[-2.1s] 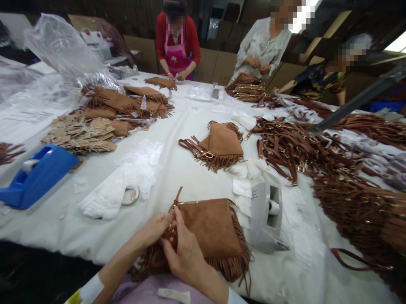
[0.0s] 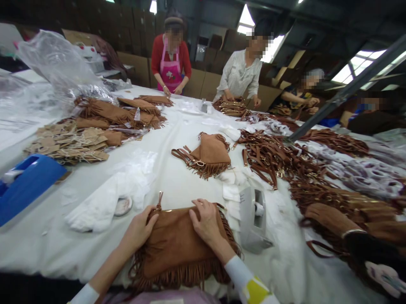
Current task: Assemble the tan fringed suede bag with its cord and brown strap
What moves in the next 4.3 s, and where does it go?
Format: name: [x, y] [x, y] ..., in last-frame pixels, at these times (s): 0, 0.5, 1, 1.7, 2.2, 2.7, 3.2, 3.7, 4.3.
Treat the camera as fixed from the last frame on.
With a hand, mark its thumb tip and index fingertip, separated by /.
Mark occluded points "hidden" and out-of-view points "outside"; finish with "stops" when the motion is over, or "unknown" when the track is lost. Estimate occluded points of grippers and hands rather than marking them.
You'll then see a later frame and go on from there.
tan fringed suede bag: [181, 243] [183, 245] [185, 250] [182, 242] [188, 237] [192, 235] [193, 234] [191, 232] [189, 233]
left hand: [157, 214]/[159, 210] [155, 220]/[156, 212] [160, 210]/[161, 212] [168, 207]/[168, 206] [171, 198]/[170, 200] [170, 194]/[168, 195] [159, 189]/[161, 198] [152, 189]/[151, 191] [149, 190]/[151, 196]

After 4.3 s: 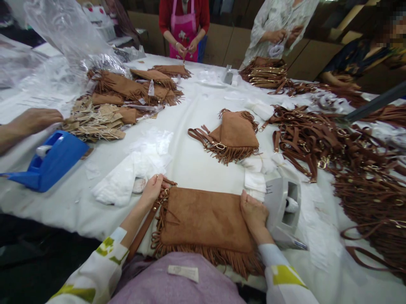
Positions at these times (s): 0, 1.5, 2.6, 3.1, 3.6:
tan fringed suede bag: [206, 222] [207, 221] [206, 223] [207, 238] outside
left hand: [164, 173]/[167, 180] [182, 173]/[181, 173] [181, 171]/[180, 173] [189, 166]/[184, 168] outside
right hand: [243, 192]/[246, 203] [243, 192]/[245, 202] [244, 192]/[245, 200] [239, 188]/[242, 186] unknown

